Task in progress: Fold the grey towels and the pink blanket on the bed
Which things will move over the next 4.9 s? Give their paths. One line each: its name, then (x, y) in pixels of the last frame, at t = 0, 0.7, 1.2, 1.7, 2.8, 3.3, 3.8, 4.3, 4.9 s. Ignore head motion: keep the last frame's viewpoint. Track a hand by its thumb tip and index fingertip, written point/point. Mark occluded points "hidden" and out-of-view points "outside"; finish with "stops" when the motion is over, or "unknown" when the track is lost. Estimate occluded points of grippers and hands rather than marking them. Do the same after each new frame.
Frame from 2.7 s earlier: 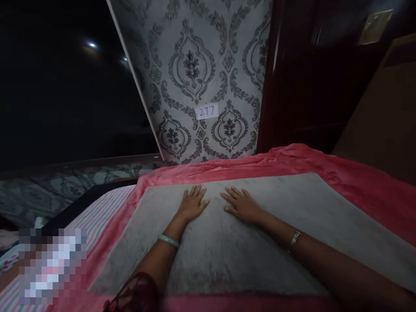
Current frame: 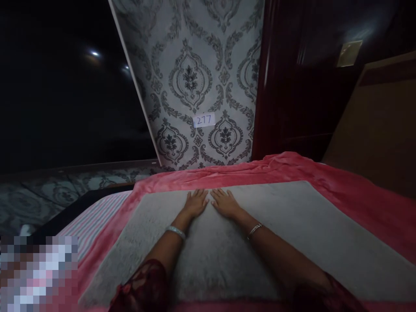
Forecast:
right hand: (212, 203)/(209, 193) (299, 192)/(302, 185) (246, 218)/(243, 203) (313, 227)/(310, 212) (343, 232)/(343, 220) (236, 249)/(228, 227) (333, 243)/(329, 225) (256, 215)/(249, 199) (301, 188)/(302, 181)

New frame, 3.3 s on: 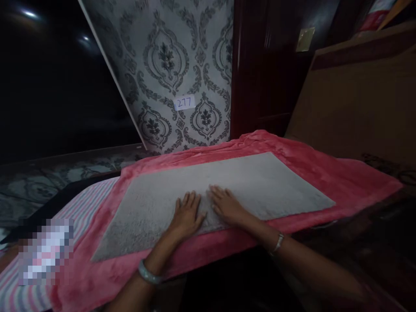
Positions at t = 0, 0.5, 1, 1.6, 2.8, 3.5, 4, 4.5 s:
left hand: (202, 212)/(199, 196) (204, 216)/(202, 200) (201, 182)/(203, 177) (201, 177)/(200, 169) (146, 181)/(143, 177) (144, 179)/(141, 176) unknown
right hand: (216, 204)/(210, 191) (281, 190)/(281, 180) (231, 180)/(226, 170) (265, 157)/(267, 152) (228, 173)/(228, 165) (200, 175)/(199, 168) (265, 155)/(269, 151) (230, 183)/(228, 172)

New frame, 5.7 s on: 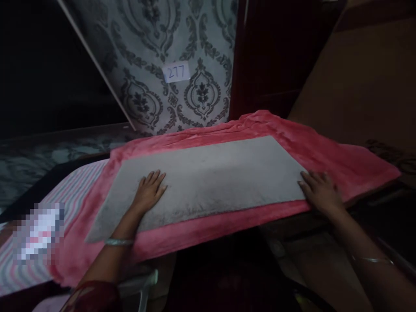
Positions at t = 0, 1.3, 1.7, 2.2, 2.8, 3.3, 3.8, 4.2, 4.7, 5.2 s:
left hand: (164, 187)/(164, 175) (122, 218)/(113, 211) (166, 187)/(163, 176) (144, 166)/(141, 161) (138, 165)/(134, 161) (136, 164)/(134, 159) unknown
right hand: (300, 181)/(300, 174) (228, 209)/(221, 193) (216, 182)/(212, 172) (228, 160)/(227, 152) (220, 154)/(219, 147) (208, 152)/(208, 146) (262, 141)/(266, 136) (262, 142)/(266, 138) (263, 142)/(267, 139) (261, 139)/(266, 136)

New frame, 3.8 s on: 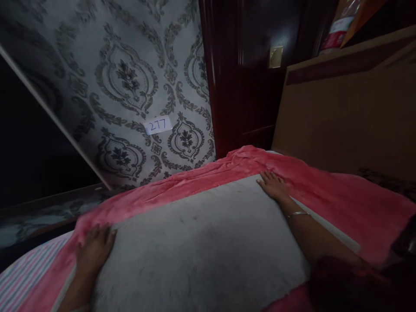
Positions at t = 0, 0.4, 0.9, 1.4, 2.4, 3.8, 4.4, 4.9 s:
right hand: (259, 180)/(262, 173) (260, 181)/(262, 175) (260, 182)/(263, 175) (258, 180)/(262, 175) (279, 202)/(279, 191) unknown

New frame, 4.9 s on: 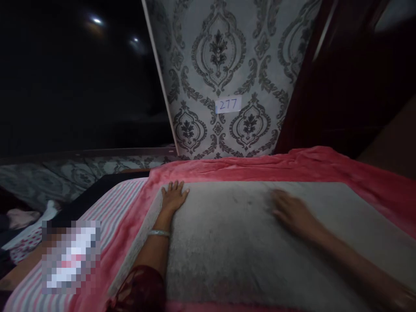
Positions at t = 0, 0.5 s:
right hand: (274, 213)/(268, 199) (257, 191)/(256, 181)

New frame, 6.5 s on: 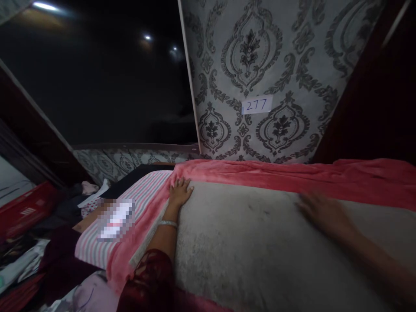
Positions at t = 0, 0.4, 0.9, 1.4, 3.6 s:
left hand: (192, 187)/(190, 180) (179, 179)/(185, 177) (185, 181)/(189, 183) (187, 182)/(189, 181) (252, 281)/(248, 246)
right hand: (302, 203)/(300, 194) (191, 199)/(191, 188) (247, 196)/(247, 186) (393, 212)/(398, 205) outside

